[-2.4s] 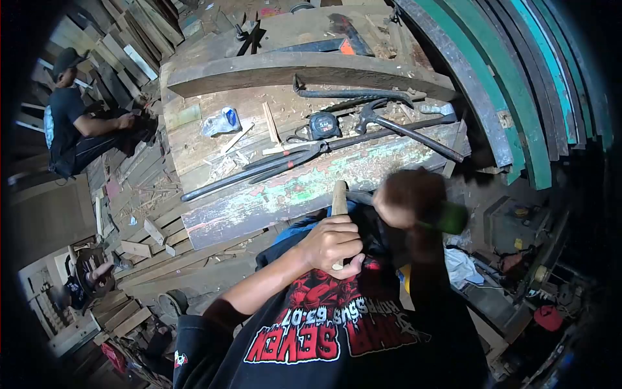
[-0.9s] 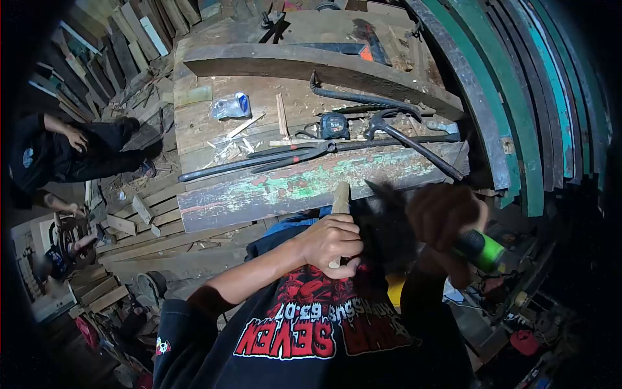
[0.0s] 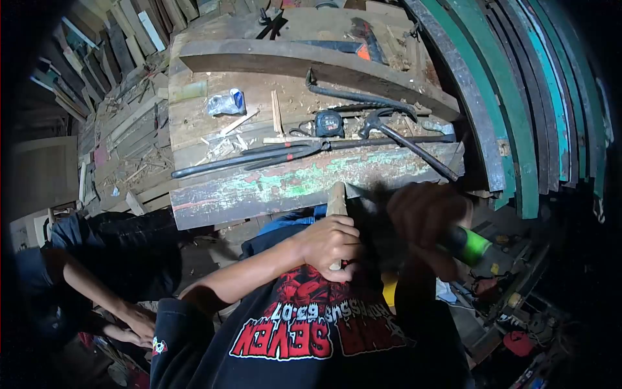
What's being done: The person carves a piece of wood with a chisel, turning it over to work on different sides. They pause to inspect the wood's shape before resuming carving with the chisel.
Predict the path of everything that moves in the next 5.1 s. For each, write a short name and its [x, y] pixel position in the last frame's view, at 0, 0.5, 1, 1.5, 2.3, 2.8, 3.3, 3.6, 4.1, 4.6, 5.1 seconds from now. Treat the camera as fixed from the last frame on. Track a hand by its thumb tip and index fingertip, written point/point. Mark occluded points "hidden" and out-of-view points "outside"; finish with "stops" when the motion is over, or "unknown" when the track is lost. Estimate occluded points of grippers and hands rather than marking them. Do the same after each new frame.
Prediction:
carved piece of wood: [336, 212] [334, 213] [333, 211] [334, 210] [333, 212] [334, 212] [335, 210] [325, 216] [312, 191] [348, 195] [381, 202]
green-handled chisel: [437, 230] [454, 257] [456, 246] [466, 236] [420, 222] [450, 227] [454, 218] [435, 189] [430, 171] [451, 172] [516, 168]
left hand: [350, 265]/[349, 253] [347, 267]/[347, 254] [346, 264]/[344, 254] [347, 263]/[347, 253] [345, 264]/[345, 253] [344, 267]/[345, 256] [349, 266]/[354, 255] [339, 232]/[342, 215] [306, 182]/[292, 181] [354, 194]/[355, 189] [396, 217]/[386, 224]
right hand: [446, 274]/[427, 247] [449, 311]/[436, 267] [434, 294]/[439, 257] [463, 263]/[455, 245] [427, 275]/[416, 248] [454, 239]/[441, 239] [465, 272]/[458, 224] [485, 225]/[461, 176] [465, 155]/[441, 169] [465, 154]/[455, 167] [558, 167]/[541, 179]

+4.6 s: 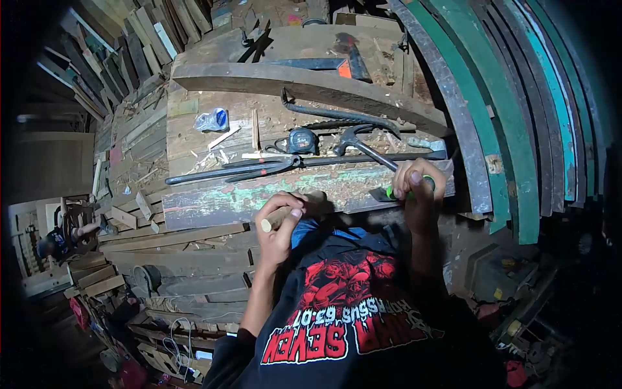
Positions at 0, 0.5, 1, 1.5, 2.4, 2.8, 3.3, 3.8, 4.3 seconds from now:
carved piece of wood: [292, 211] [332, 220] stops
green-handled chisel: [397, 192] [457, 186] [411, 197] [398, 213] [376, 223] [363, 221] [370, 214] [371, 218] [393, 221]
left hand: [297, 211]/[299, 206] [348, 237]/[337, 242] [349, 250]/[338, 255] stops
right hand: [412, 170]/[406, 187] [526, 182]/[505, 200] [439, 217]/[449, 221] [419, 232]/[436, 234] [389, 246]/[408, 246] [354, 242]/[374, 244] [394, 235]/[409, 231] [382, 241]/[401, 241] [403, 245]/[426, 239]

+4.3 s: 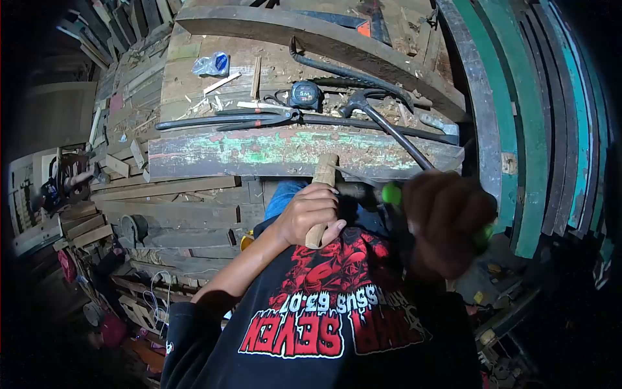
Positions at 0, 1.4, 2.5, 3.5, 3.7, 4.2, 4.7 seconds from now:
carved piece of wood: [322, 189] [321, 191] [320, 190] [318, 191] [319, 191] [312, 184] [300, 178]
green-handled chisel: [398, 197] [347, 186] [393, 207] [384, 177] [390, 183] [397, 169] [341, 164]
left hand: [341, 220]/[329, 223] [344, 219]/[328, 222] [343, 222]/[327, 223] [340, 218]/[328, 217] [340, 224]/[328, 220] [331, 221]/[315, 219] [314, 207]/[301, 214]
right hand: [407, 230]/[434, 228] [343, 205]/[371, 209] [385, 227]/[393, 219] [383, 194]/[386, 204] [397, 215]/[403, 223] [431, 220]/[443, 216] [419, 171]/[423, 183]

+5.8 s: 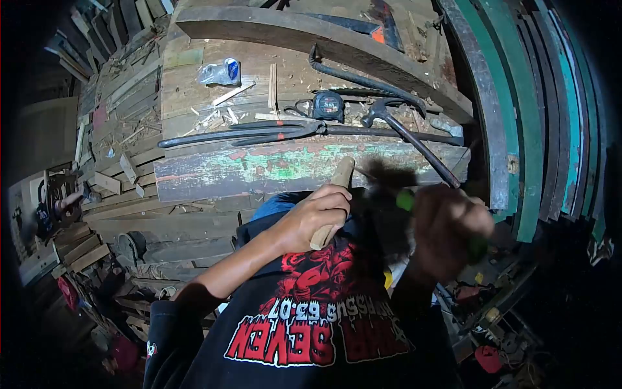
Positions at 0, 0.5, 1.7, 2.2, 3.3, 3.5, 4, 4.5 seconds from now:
green-handled chisel: [412, 204] [409, 220] [369, 212] [391, 232] [366, 206] [408, 221] [390, 212] [387, 200]
left hand: [334, 239]/[334, 229] [328, 238]/[326, 229] [316, 241]/[329, 230] [320, 239]/[323, 230] [326, 226]/[328, 223] [327, 227]/[326, 222] [330, 228]/[333, 222] [326, 234]/[328, 224]
right hand: [427, 249]/[444, 247] [418, 253]/[429, 252] [391, 234]/[401, 243] [406, 268]/[421, 273] [363, 215]/[378, 227] [446, 261]/[452, 265] [391, 233]/[412, 243] [412, 213]/[416, 223]

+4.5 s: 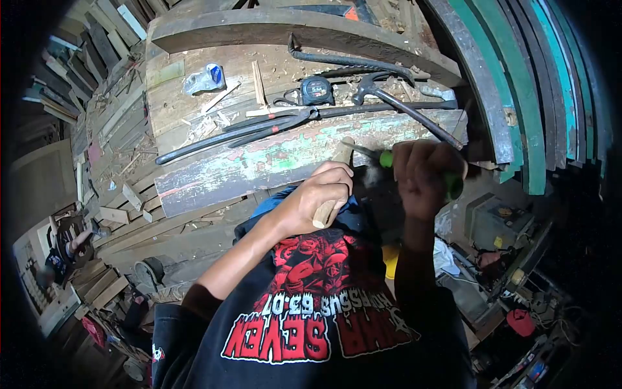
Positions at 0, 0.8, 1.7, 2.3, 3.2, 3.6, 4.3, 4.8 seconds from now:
carved piece of wood: [333, 179] [340, 181] [342, 181] [344, 183] [336, 178] [320, 182] [282, 140] [275, 142]
green-handled chisel: [391, 160] [432, 172] [393, 169] [381, 175] [440, 165] [430, 167] [399, 150] [384, 153]
left hand: [338, 215]/[337, 204] [336, 220]/[345, 212] [337, 220]/[349, 212] [340, 220]/[355, 213] [337, 215]/[346, 198] [316, 199]/[321, 164] [265, 158]/[262, 124] [243, 170]/[244, 119]
right hand: [420, 167]/[426, 180] [483, 202]/[471, 209] [404, 189]/[414, 194] [402, 198]/[410, 206] [491, 161]/[487, 179] [480, 148]/[476, 167] [461, 155]/[447, 162] [441, 148]/[431, 155]

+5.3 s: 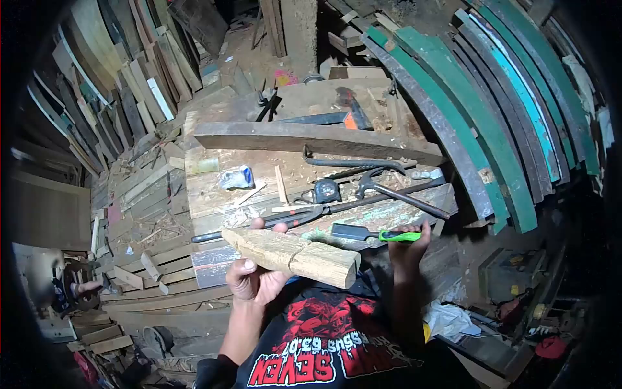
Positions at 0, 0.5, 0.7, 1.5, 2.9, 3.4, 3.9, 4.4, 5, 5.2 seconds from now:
carved piece of wood: [294, 256] [282, 257] [276, 254] [267, 251] [266, 231] [265, 237] [268, 234] [283, 231] [275, 231] [266, 222]
green-handled chisel: [377, 234] [376, 237] [376, 235] [376, 238] [374, 220] stops
left hand: [246, 268]/[256, 215] [237, 234]/[251, 226] [233, 232]/[241, 225] [209, 233]/[233, 237] [231, 232]/[246, 210] [215, 236]/[226, 220] [221, 225]/[226, 208] [243, 214]/[251, 208] [241, 214]/[247, 204] [236, 214]/[239, 202]
right hand: [427, 221]/[417, 230] [424, 225]/[416, 233] [422, 222]/[417, 232] [421, 226]/[416, 237] [292, 324]/[278, 279] outside/[226, 376] outside/[225, 377] outside/[234, 378] [249, 378]/[225, 354] outside/[224, 369]

